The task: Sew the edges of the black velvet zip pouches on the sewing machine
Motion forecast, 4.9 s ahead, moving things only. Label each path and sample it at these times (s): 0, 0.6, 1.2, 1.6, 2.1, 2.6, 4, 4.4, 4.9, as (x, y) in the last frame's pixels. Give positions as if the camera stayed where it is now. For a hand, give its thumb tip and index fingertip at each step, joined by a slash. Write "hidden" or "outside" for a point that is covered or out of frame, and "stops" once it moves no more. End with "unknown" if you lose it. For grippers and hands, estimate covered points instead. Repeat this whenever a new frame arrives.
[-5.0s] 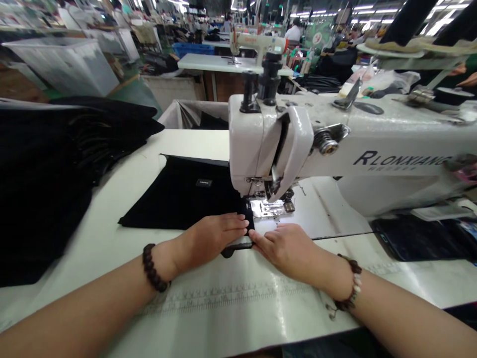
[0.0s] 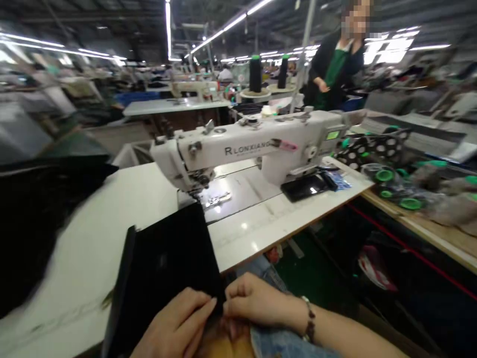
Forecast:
black velvet zip pouch: (170, 271) (164, 270) (164, 271) (162, 270) (164, 261) (166, 235) (161, 190) (157, 190) (147, 199)
left hand: (195, 321)/(215, 309) (201, 320)/(215, 309) (204, 325)/(216, 312) (194, 329)/(208, 315) (199, 309)/(213, 305) (201, 272)/(207, 272) (190, 206)/(194, 209) (188, 204)/(193, 208) (164, 216)/(156, 219)
right hand: (215, 312)/(226, 321) (210, 324)/(229, 333) (219, 302)/(224, 331) (215, 305)/(228, 328) (222, 301)/(231, 314) (213, 259)/(218, 271) (204, 215)/(203, 217) (205, 217)/(204, 218) (206, 215)/(209, 218)

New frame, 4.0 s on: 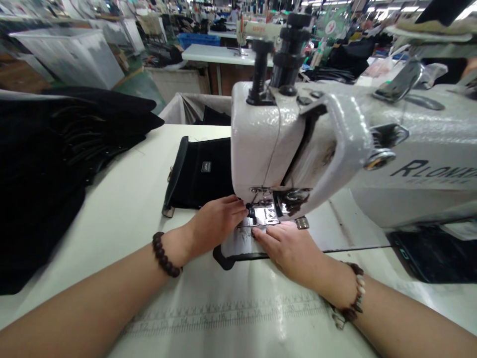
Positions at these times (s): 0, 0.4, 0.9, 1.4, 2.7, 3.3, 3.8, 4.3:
black velvet zip pouch: (210, 174) (206, 172) (190, 182) (173, 306) (183, 239) (183, 208) (191, 213) (192, 205)
left hand: (244, 214)/(247, 217) (242, 209)/(246, 215) (207, 218)/(195, 213) outside/(231, 340) (239, 277)/(256, 261) (241, 223)/(247, 224) (235, 256)/(251, 240) (233, 232)/(250, 220)
right hand: (263, 239)/(256, 234) (262, 239)/(257, 236) (266, 240)/(265, 241) outside/(274, 344) (272, 284)/(264, 282) (267, 226)/(274, 222) (278, 249)/(282, 248) (261, 242)/(259, 219)

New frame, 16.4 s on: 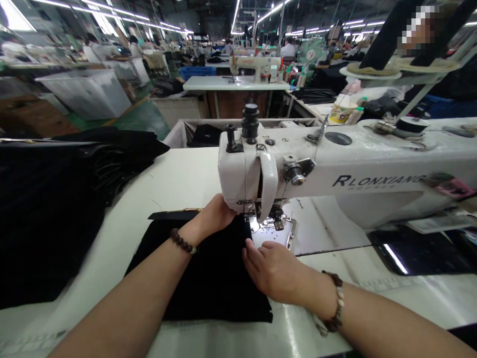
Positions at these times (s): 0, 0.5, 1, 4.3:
black velvet zip pouch: (205, 271) (204, 270) (202, 278) (209, 206)
right hand: (252, 264)/(243, 252) (251, 265)/(242, 255) (248, 273)/(241, 261) (246, 233)/(257, 212)

